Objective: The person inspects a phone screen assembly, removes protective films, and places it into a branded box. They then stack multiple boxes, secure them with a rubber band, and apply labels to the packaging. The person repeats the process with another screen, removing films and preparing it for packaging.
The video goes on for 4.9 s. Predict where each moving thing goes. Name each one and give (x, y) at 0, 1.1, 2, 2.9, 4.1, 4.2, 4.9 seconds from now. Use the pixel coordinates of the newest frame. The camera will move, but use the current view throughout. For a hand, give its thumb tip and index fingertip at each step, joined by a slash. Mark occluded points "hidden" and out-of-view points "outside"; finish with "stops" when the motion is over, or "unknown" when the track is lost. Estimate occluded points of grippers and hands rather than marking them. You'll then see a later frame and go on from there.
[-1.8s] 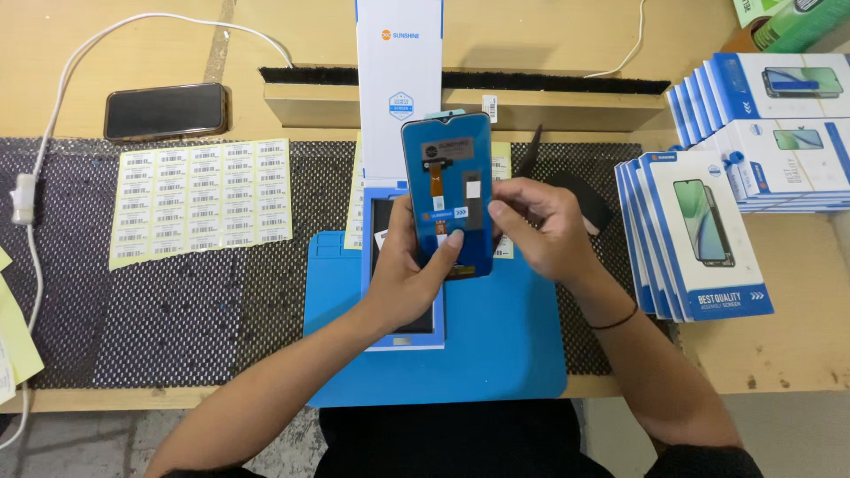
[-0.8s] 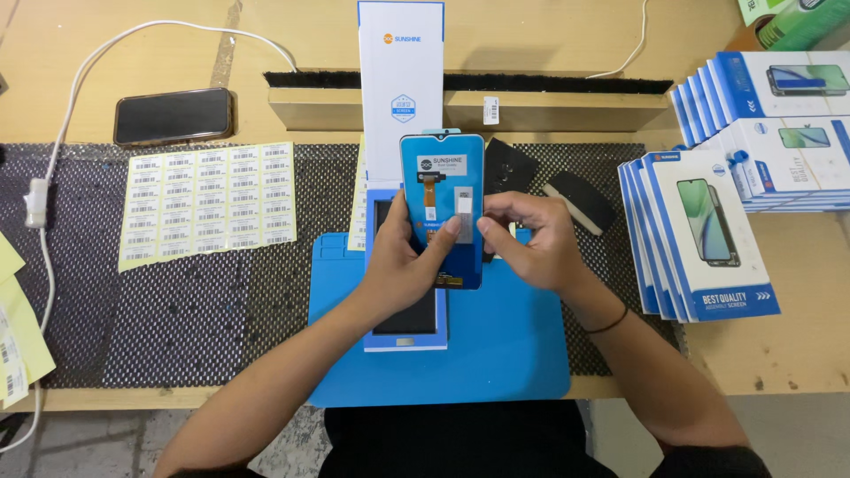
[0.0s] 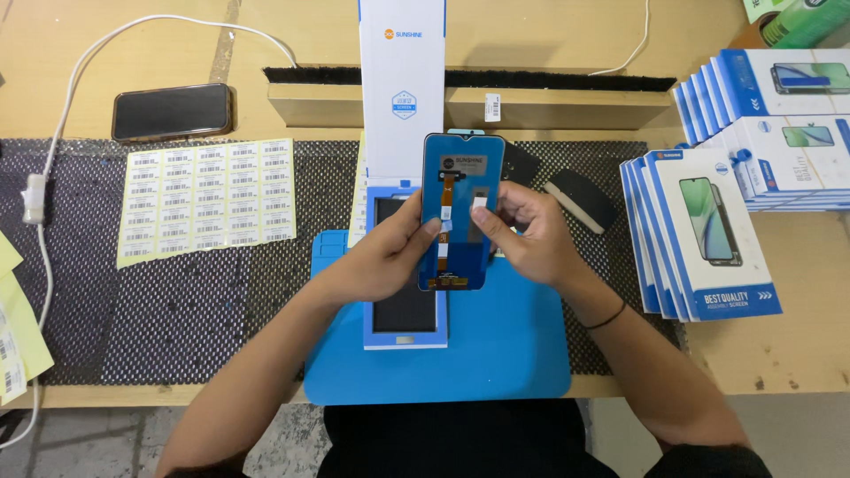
phone screen assembly with blue film: (460, 211) (437, 169) (442, 157) (482, 138) (471, 144) (467, 147) (533, 111)
left hand: (445, 220)/(464, 188) (416, 200)/(429, 153) (437, 244)/(435, 185) (455, 259)/(474, 274) (485, 257)/(473, 237) (487, 261)/(475, 238) (482, 273)/(483, 221)
right hand: (475, 217)/(468, 217) (472, 234)/(456, 192) (480, 238)/(469, 214) (496, 234)/(489, 211) (478, 238)/(470, 216) (478, 239)/(471, 214) (535, 184)/(526, 165)

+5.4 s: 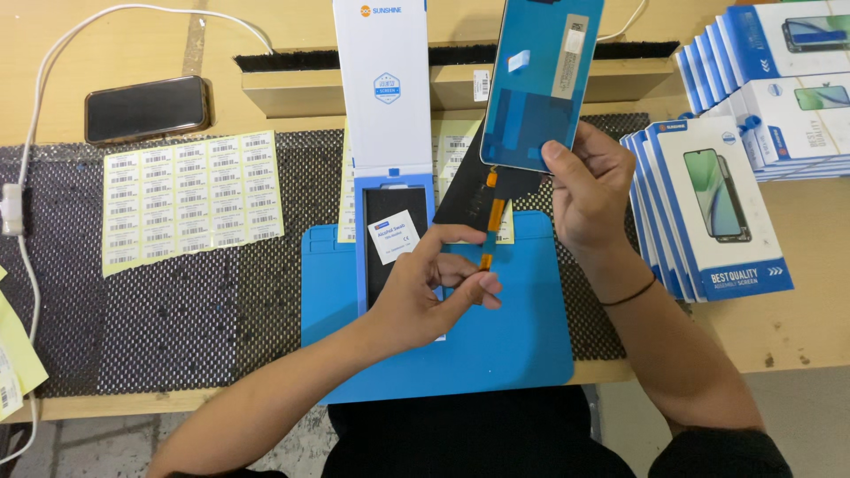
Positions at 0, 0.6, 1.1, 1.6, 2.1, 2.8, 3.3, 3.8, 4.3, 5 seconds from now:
phone screen assembly with blue film: (539, 74) (530, 75) (504, 89) (505, 89) (425, 179) (426, 217) (439, 119) (422, 138) (398, 177) (412, 170)
left hand: (492, 291)/(489, 247) (500, 325)/(509, 317) (502, 345)/(503, 335) (502, 351)/(498, 335) (460, 253)/(478, 264) (450, 256)/(448, 246) (385, 193)/(388, 148) (432, 225)/(399, 160) (375, 184)/(383, 141) (401, 196)/(400, 148)
right hand: (550, 150)/(544, 123) (542, 146)/(533, 124) (521, 160)/(511, 142) (519, 162)/(510, 144) (484, 210)/(463, 224) (476, 223)/(452, 257) (470, 205)/(450, 198) (465, 236)/(444, 205) (456, 273)/(450, 165) (447, 239)/(417, 208)

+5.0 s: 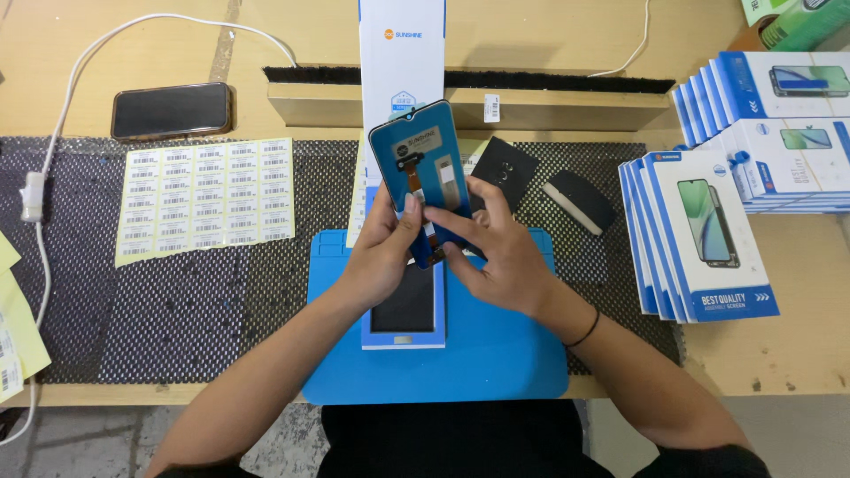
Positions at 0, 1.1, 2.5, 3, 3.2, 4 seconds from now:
phone screen assembly with blue film: (425, 181) (445, 200) (467, 232) (466, 233) (466, 231) (471, 235)
left hand: (413, 203)/(414, 160) (451, 238)/(451, 223) (478, 276)/(476, 212) (475, 270)/(471, 203) (475, 271)/(473, 205) (476, 274)/(473, 211)
right hand: (453, 247)/(427, 215) (451, 278)/(434, 215) (497, 202)/(499, 185) (495, 202)/(498, 196) (494, 201)/(498, 187) (493, 203)/(503, 192)

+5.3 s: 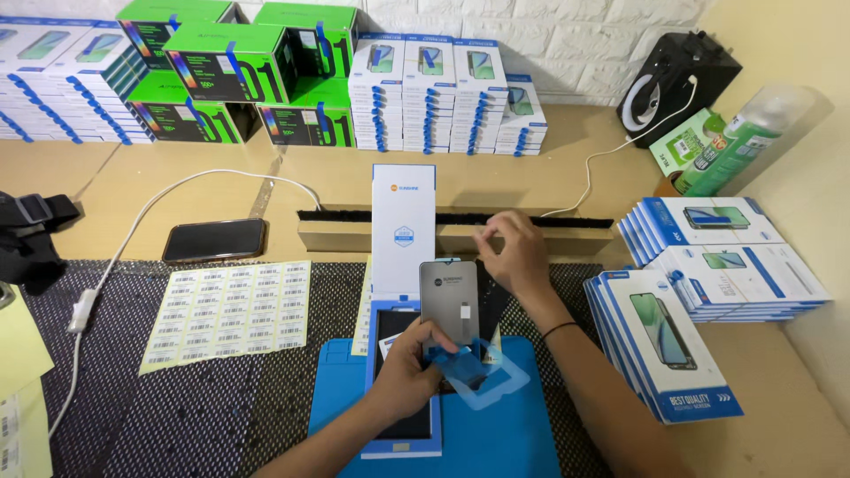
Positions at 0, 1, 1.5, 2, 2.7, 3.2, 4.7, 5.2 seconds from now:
phone screen assembly with blue film: (450, 313) (465, 325) (477, 326) (462, 336) (462, 314) (422, 338) (388, 379) (388, 379)
white alcohol swab packet: (392, 347) (392, 347) (392, 347) (399, 348) (407, 349) (399, 328) (359, 279) (376, 292)
black foam sheet: (491, 295) (491, 295) (491, 295) (491, 295) (491, 295) (491, 295) (471, 317) (417, 340)
left hand: (450, 370)/(455, 362) (455, 387)/(475, 387) (455, 390)/(478, 392) (442, 344)/(431, 303) (413, 377)/(394, 342) (395, 344)/(390, 327) (363, 283)/(342, 269) (379, 292)/(365, 279)
right hand: (477, 241)/(489, 249) (462, 336)/(470, 322) (457, 344)/(497, 282) (509, 335)/(483, 297) (503, 291)/(505, 264) (447, 303)/(449, 276) (449, 387)/(456, 342) (426, 400)/(420, 385)

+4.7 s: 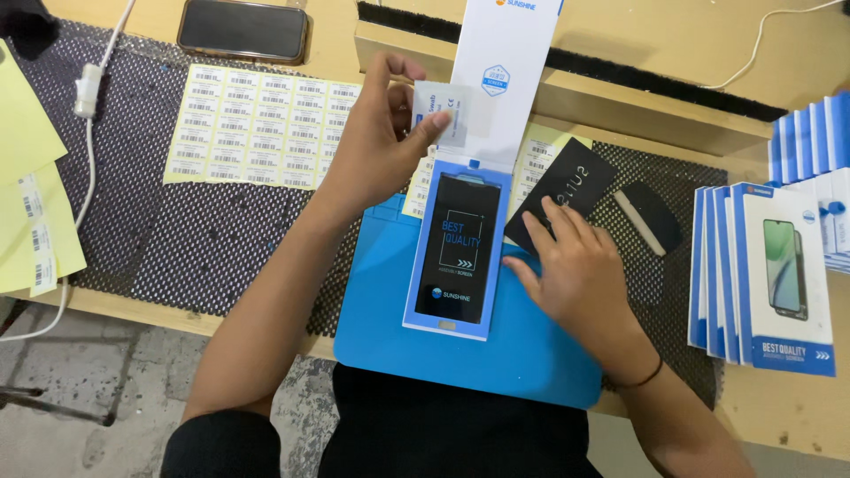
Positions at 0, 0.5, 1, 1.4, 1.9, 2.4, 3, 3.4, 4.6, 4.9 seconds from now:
white alcohol swab packet: (441, 114) (461, 139) (465, 210) (465, 218) (465, 218) hidden hidden hidden hidden hidden
black foam sheet: (559, 197) (490, 211) (453, 256) (452, 260) (452, 260) hidden hidden hidden hidden hidden
white and blue screen box with flip lid: (458, 250) (458, 250) (458, 250) (460, 251) (454, 252) (461, 249) (505, 243) (484, 316) stops
white and blue screen box: (784, 276) (784, 276) (784, 276) (784, 276) (784, 276) (784, 276) (775, 274) (781, 274) (518, 222) (512, 225)
white and blue screen box: (729, 274) (729, 274) (729, 274) (729, 274) (729, 274) (729, 271) (728, 267) (737, 264) (467, 217) (461, 216)
white and blue screen box: (715, 272) (715, 272) (715, 272) (715, 272) (715, 272) (715, 272) (715, 272) hidden (747, 269) (590, 244)
left hand: (447, 122)/(422, 94) (466, 140)/(452, 117) (466, 213)/(476, 194) (458, 177)/(462, 154) (372, 79)/(412, 94) (479, 240)/(431, 211) (538, 210)/(502, 171) (827, 304)/(719, 274) (511, 242)/(487, 225) (501, 258)/(474, 256)
right hand: (509, 269)/(530, 222) (491, 281)/(489, 265) (437, 334)/(441, 316) (543, 192)/(555, 150) (532, 177)/(525, 144) (671, 242)/(710, 195) (808, 290)/(795, 302) (799, 286)/(786, 304) (708, 294)/(773, 266) (565, 294)/(613, 229)

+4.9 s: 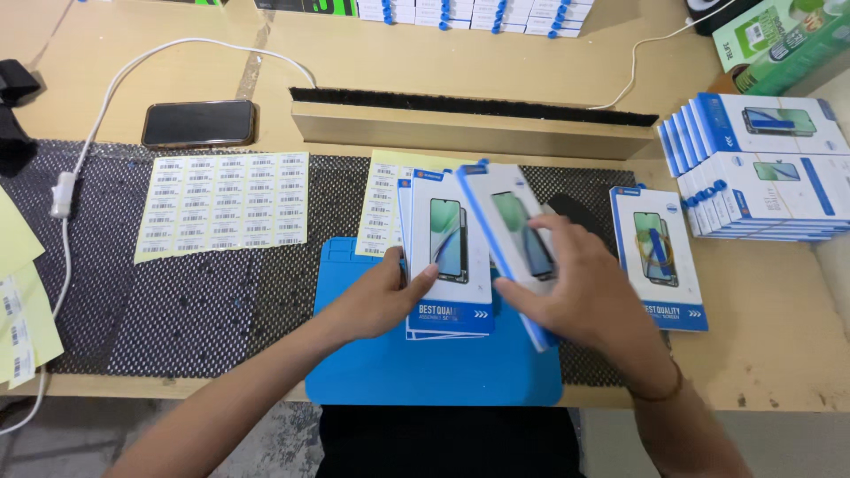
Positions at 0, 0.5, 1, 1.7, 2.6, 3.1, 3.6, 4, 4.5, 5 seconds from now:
white and blue screen box with flip lid: (438, 336) (443, 337) (468, 162) (478, 155) (447, 165) (457, 161) (478, 154) (488, 178) (483, 168) (480, 165)
white and blue screen box: (450, 250) (481, 261) (478, 184) (480, 193) (451, 201) (461, 194) (482, 187) (493, 216) (485, 203) (485, 199)
white and blue screen box: (405, 250) (489, 272) (473, 172) (480, 173) (450, 183) (459, 178) (480, 169) (490, 196) (484, 184) (483, 181)
white and blue screen box: (511, 252) (436, 250) (477, 251) (480, 243) (452, 245) (458, 242) (477, 233) (494, 235) (492, 221) (491, 218)
white and blue screen box: (657, 258) (657, 258) (657, 258) (657, 258) (659, 255) (661, 223) (549, 272) (497, 266) (490, 256) (487, 252)
left hand: (438, 278)/(422, 283) (416, 233)/(401, 238) (456, 289)/(406, 199) (475, 280)/(432, 194) (453, 276)/(433, 222) (459, 275)/(424, 217) (452, 275)/(435, 205) (421, 302)/(447, 223) (467, 297)/(419, 195) (457, 303)/(413, 194)
right hand: (496, 298)/(529, 237) (455, 234)/(489, 243) (482, 284)/(507, 210) (481, 287)/(492, 224) (624, 240)/(676, 234) (623, 214)/(663, 198) (529, 299)/(558, 264) (494, 286)/(561, 221) (487, 288)/(501, 226) (484, 287)/(464, 300)

